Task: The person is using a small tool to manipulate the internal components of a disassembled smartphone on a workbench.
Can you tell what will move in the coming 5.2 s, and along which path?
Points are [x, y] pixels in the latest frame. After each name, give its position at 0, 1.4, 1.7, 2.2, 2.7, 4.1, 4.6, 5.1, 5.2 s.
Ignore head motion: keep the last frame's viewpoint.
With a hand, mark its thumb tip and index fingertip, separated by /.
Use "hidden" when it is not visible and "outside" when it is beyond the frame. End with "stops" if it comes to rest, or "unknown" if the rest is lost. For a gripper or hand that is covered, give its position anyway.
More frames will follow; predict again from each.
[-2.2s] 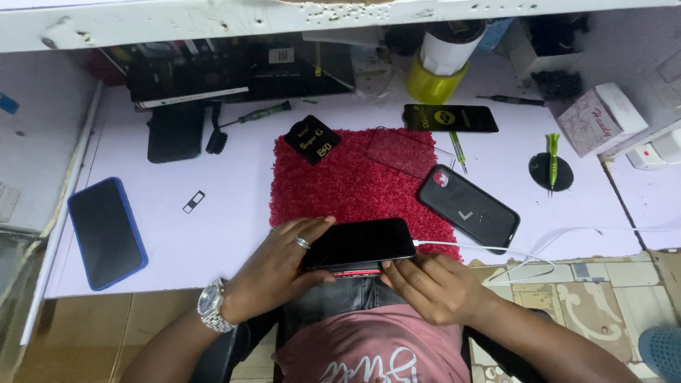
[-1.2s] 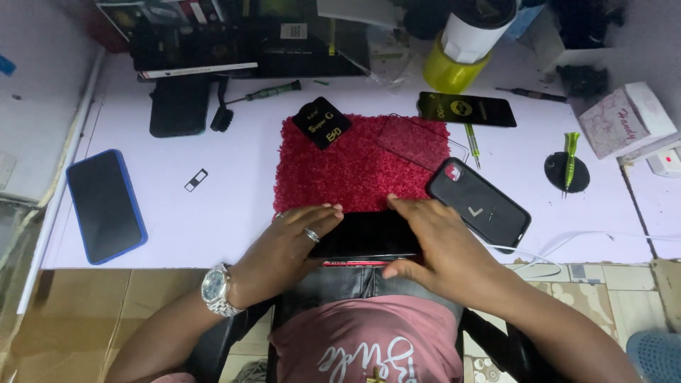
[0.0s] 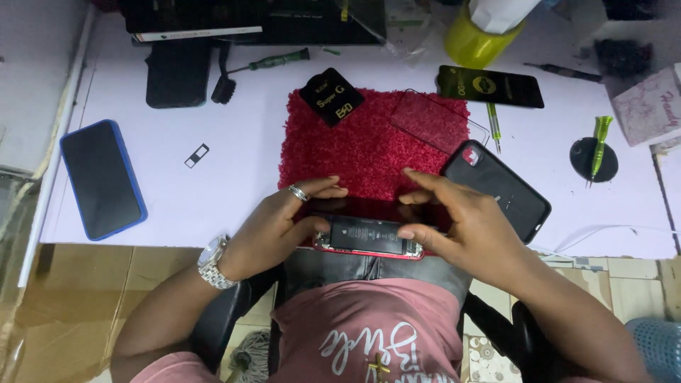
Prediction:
lime green precision screwdriver: [494, 123] [494, 123] [494, 123] [494, 123] [497, 118] [390, 213] [388, 207] [381, 203] [379, 202]
left hand: [333, 229]/[339, 179] [323, 198]/[332, 171] [319, 198]/[331, 171] [319, 197]/[331, 172] [321, 198]/[332, 172] [317, 196]/[331, 175] stops
right hand: [400, 236]/[403, 174] [539, 120]/[540, 100] [580, 103]/[592, 109] [519, 115]/[534, 118] [509, 130]/[509, 117] [392, 226]/[388, 206] [382, 213]/[390, 191] [392, 213]/[387, 188] [393, 211]/[389, 184]

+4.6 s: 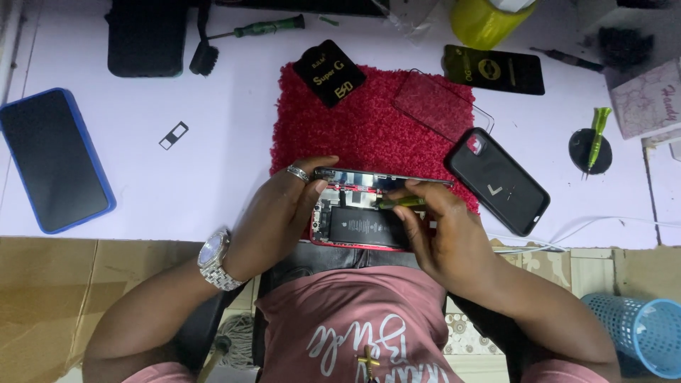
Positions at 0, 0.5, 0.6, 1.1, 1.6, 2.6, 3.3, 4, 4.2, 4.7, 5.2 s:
lime green precision screwdriver: [408, 202] [403, 199] [402, 198] [399, 196] [402, 199] [387, 203] hidden hidden [388, 206] [392, 206] [547, 200]
right hand: [389, 205]/[399, 181] [402, 205]/[399, 178] [404, 203]/[401, 175] [402, 204]/[404, 188] [403, 205]/[405, 182] [392, 212]/[384, 190] [390, 223]/[390, 205] [377, 232]/[409, 218] [400, 218]/[389, 200] [404, 215]/[399, 201] [534, 203]/[549, 190]

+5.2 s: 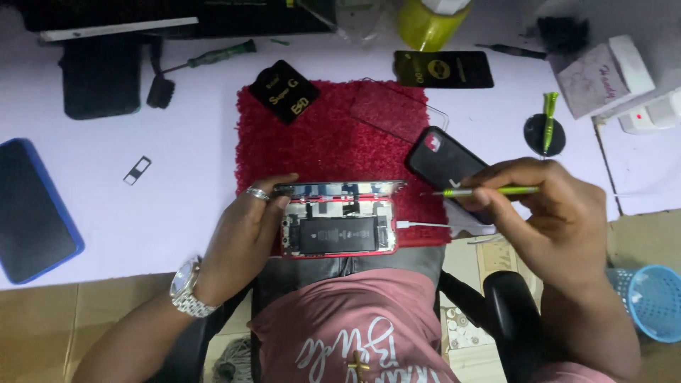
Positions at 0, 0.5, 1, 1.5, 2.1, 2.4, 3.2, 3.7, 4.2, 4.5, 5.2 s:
lime green precision screwdriver: [484, 191] [487, 178] [489, 168] [402, 217] [360, 209] [356, 205] hidden hidden hidden [342, 213] [383, 215]
right hand: [475, 195]/[487, 182] [488, 190]/[480, 178] [492, 192]/[486, 154] [405, 233]/[399, 214] [364, 215]/[367, 206] [361, 209]/[367, 202] [354, 225]/[345, 203] [354, 217]/[344, 213] [338, 230]/[353, 217] [347, 225]/[356, 215] [397, 228]/[402, 224]

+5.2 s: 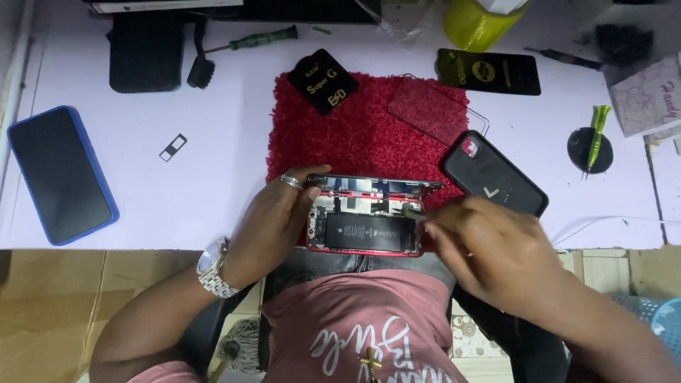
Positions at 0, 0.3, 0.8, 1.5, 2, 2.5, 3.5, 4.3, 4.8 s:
lime green precision screwdriver: [421, 216] [535, 206] [530, 209] [482, 245] [398, 215] [396, 211] stops
right hand: [434, 231]/[441, 227] [541, 225]/[546, 212] [528, 220]/[515, 187] [458, 263]/[472, 244] [393, 213]/[386, 211] [388, 210]/[388, 212] [389, 205]/[392, 212] [390, 201]/[392, 209] [377, 210]/[388, 204]

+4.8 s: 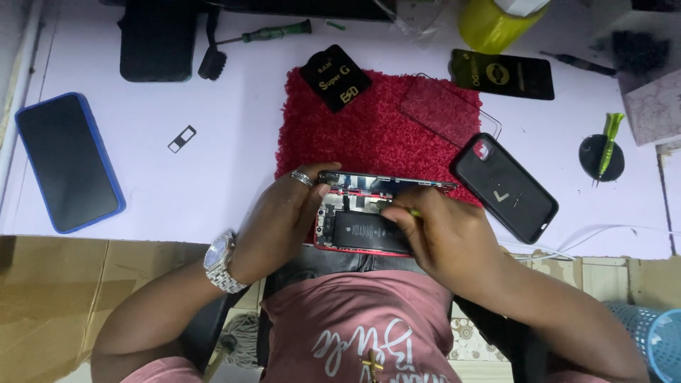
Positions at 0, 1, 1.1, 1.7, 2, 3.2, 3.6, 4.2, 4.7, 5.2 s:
lime green precision screwdriver: [404, 210] [399, 208] [399, 208] hidden hidden [385, 215] [456, 232] [551, 219] [557, 210] [564, 200]
right hand: [389, 210]/[400, 205] [397, 206]/[404, 209] [398, 206]/[404, 209] [378, 218]/[389, 211] [378, 219]/[384, 209] [393, 224]/[391, 217] [446, 243]/[453, 234] [548, 231]/[555, 224] [549, 234]/[525, 196] [558, 223]/[575, 194]

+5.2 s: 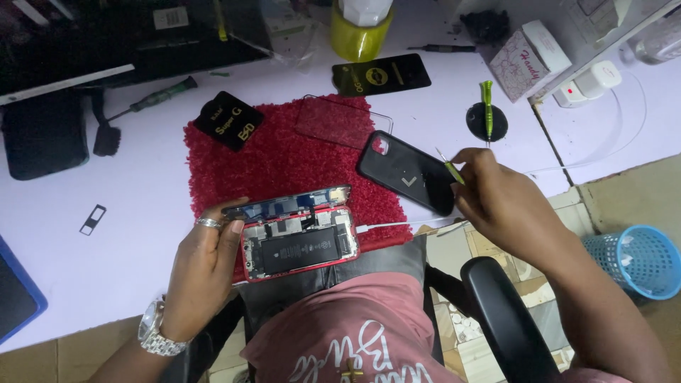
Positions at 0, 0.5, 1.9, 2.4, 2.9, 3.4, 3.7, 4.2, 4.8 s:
red smartphone with hinged-open screen: [299, 239] [292, 243] [280, 242] [281, 243] [283, 242] [281, 242] [279, 244] [276, 246] [263, 248]
lime green precision screwdriver: [454, 172] [365, 226] [295, 221] [291, 224] [294, 224] [280, 229] [271, 231] hidden hidden
right hand: [457, 193]/[460, 165] [359, 241]/[345, 222] [296, 224]/[289, 216] [295, 229]/[288, 222] [300, 228]/[293, 223] [282, 236]/[282, 229] [279, 234]/[295, 232] [268, 239]/[285, 232] [259, 252]/[289, 236]

